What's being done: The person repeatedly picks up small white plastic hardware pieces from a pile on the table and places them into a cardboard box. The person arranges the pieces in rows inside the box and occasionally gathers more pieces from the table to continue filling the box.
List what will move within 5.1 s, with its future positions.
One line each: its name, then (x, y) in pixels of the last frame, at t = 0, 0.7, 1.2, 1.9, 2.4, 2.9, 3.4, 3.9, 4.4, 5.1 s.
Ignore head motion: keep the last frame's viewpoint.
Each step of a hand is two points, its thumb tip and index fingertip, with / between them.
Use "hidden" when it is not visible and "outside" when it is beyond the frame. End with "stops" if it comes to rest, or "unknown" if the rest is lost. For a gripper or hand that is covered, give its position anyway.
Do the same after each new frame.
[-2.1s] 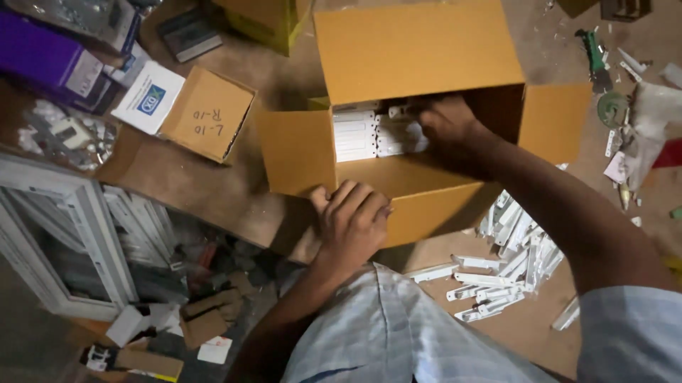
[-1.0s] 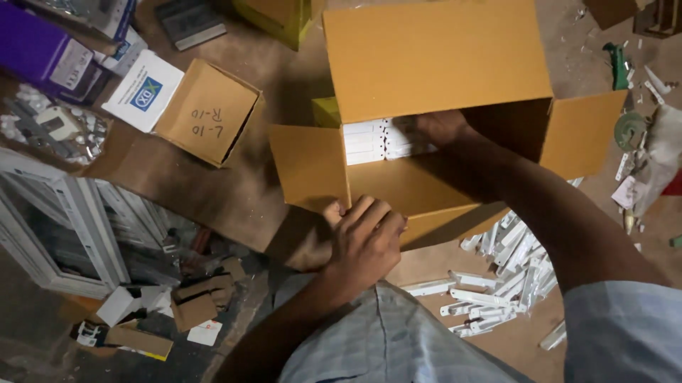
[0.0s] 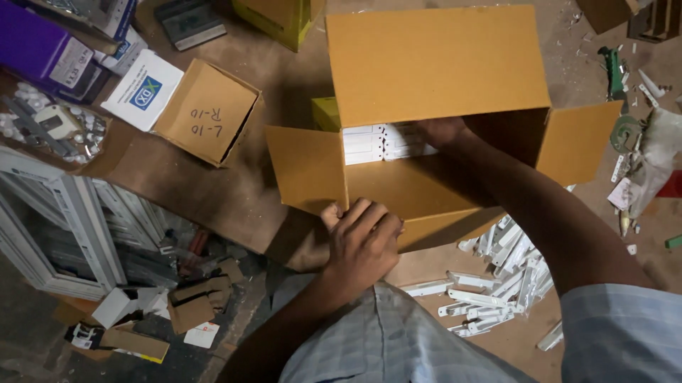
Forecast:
white plastic hardware piece: hidden hidden (451, 132) (422, 132) (422, 135) (436, 135) (412, 127) hidden hidden hidden
right hand: (424, 99)/(417, 86) (412, 123)/(403, 106) (453, 146)/(462, 105) (454, 118)/(446, 116) (455, 130)/(459, 127) (472, 145)/(470, 135) (434, 130)/(420, 108) (390, 130)/(386, 119) (403, 117)/(398, 101) (407, 120)/(400, 101)

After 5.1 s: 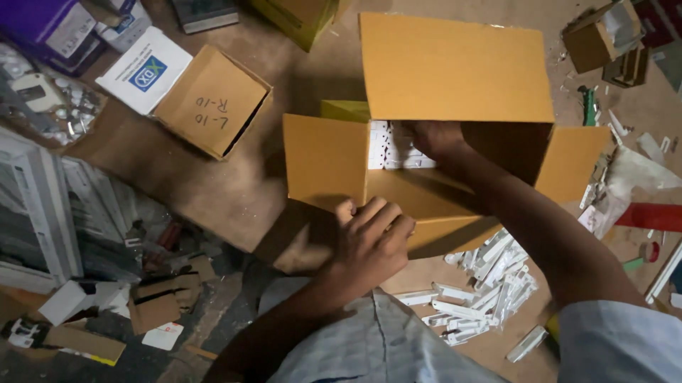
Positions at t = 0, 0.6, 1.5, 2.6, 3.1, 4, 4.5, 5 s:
open brown cardboard box: (453, 156) (453, 159) (457, 163) (464, 168) (458, 160) (448, 159) (448, 155) (441, 138)
white plastic hardware piece: hidden hidden hidden (491, 225) (498, 257) (413, 121) (390, 112) hidden
left hand: (402, 229)/(404, 233) (401, 228)/(403, 235) (403, 228)/(406, 235) (417, 226)/(413, 226) (412, 222)/(406, 220) (399, 227)/(398, 231) (405, 220)/(402, 223) (400, 208)/(399, 216)
right hand: (411, 126)/(406, 107) (408, 131)/(406, 113) (414, 132)/(411, 111) (474, 238)/(484, 224) (523, 266)/(533, 257) (433, 131)/(418, 109) (418, 123)/(401, 109) (407, 127)/(415, 131)

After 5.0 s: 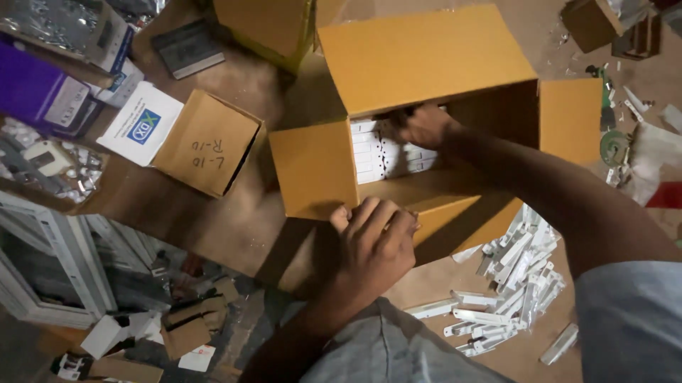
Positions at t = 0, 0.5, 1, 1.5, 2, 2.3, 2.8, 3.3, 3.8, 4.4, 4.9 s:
open brown cardboard box: (440, 144) (440, 146) (442, 154) (442, 155) (440, 156) (434, 147) (436, 142) (403, 182) (411, 208) (428, 229) (428, 229)
white plastic hardware piece: hidden hidden hidden hidden hidden hidden hidden hidden (518, 228) (538, 308) (538, 326)
left hand: (408, 217)/(409, 226) (405, 221)/(406, 228) (405, 226)/(408, 235) (409, 225)/(409, 235) (413, 227)/(411, 235) (415, 231)/(413, 210) (418, 205)/(415, 193) (396, 268)/(384, 252) (383, 275)/(378, 265) (514, 328)/(511, 285) (535, 313)/(525, 315)
right hand: (409, 134)/(418, 136) (397, 131)/(386, 111) (428, 138)/(414, 126) (408, 151)/(389, 139) (476, 145)/(459, 120) (583, 255)/(587, 243) (550, 341)/(551, 330) (545, 326)/(546, 318) (498, 234)/(518, 233) (532, 322)/(556, 286) (523, 340)/(542, 347)

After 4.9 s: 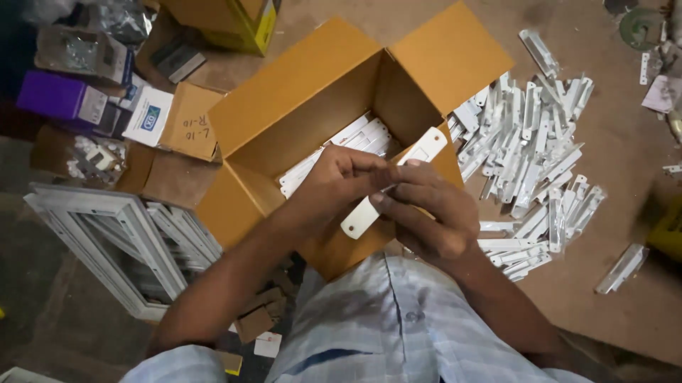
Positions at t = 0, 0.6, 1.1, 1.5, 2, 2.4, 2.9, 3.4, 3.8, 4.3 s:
white plastic hardware piece: (393, 183) (402, 185) (336, 117) (346, 144) (366, 145) (371, 151) (362, 158) (353, 166) (346, 172) (339, 192)
left hand: (386, 171)/(402, 184) (401, 192)/(413, 179) (341, 135)/(349, 114) (328, 149)/(335, 144) (355, 150)/(362, 152) (357, 156)/(360, 148) (370, 165)/(372, 155) (320, 174)/(319, 170) (265, 175)/(252, 160) (287, 199)/(236, 180)
right hand: (383, 200)/(376, 194) (438, 206)/(438, 192) (528, 217)/(541, 199) (579, 248)/(594, 236) (561, 249)/(567, 236) (540, 231)/(543, 218) (446, 177)/(437, 147) (362, 157)/(345, 153) (352, 165)/(352, 164) (338, 183)/(341, 183)

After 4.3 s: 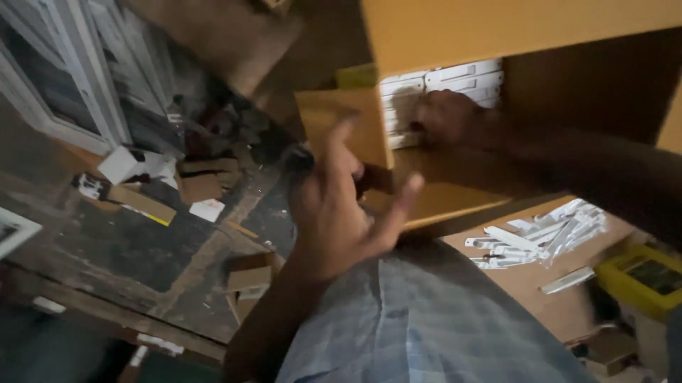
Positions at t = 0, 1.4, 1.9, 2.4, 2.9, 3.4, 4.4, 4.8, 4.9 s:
open brown cardboard box: (517, 112) (503, 115) (497, 113) (465, 114) (465, 118) (455, 108) (487, 122) (478, 118) (478, 116)
white plastic hardware piece: (405, 139) (386, 131) (386, 131) (386, 131) (386, 131) (386, 131) hidden hidden hidden
white plastic hardware piece: hidden hidden hidden hidden hidden (509, 231) (375, 121) (368, 122) (367, 120)
left hand: (409, 187)/(354, 119) (379, 164)/(352, 117) (371, 157)/(348, 98) (353, 146)/(344, 77) (354, 146)/(352, 81) (348, 144)/(342, 92) (359, 171)/(328, 100) (359, 170)/(330, 107) (358, 169)/(331, 111)
right hand: (410, 129)/(410, 128) (399, 116)/(403, 117) (425, 101)/(420, 84) (595, 240)/(611, 229) (454, 223)/(465, 209) (492, 231)/(508, 222) (386, 92)/(363, 62) (378, 101)/(362, 80) (381, 102)/(366, 84)

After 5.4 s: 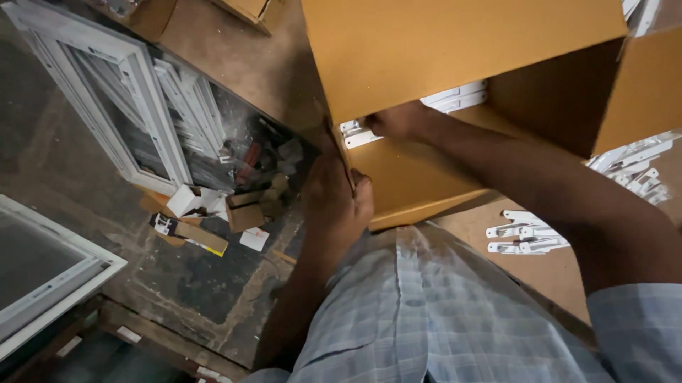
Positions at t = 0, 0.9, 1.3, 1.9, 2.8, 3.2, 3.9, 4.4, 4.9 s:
open brown cardboard box: (469, 112) (469, 114) (471, 113) (473, 109) (464, 114) (458, 125) (445, 124) stops
white hardware piece in clear wrap: hidden hidden hidden hidden hidden hidden (566, 189) outside (397, 120)
left hand: (362, 177)/(340, 139) (363, 180)/(328, 129) (363, 178)/(336, 135) (360, 175)/(341, 139) (355, 179)/(329, 138) (349, 181)/(326, 142) (338, 170)/(301, 124) (331, 175)/(292, 121) (338, 183)/(291, 132)
right hand: (371, 120)/(364, 110) (376, 116)/(364, 101) (370, 120)/(356, 113) (364, 129)/(354, 116) (376, 120)/(364, 101) outside (520, 211)/(533, 189) outside (410, 146)/(419, 114)

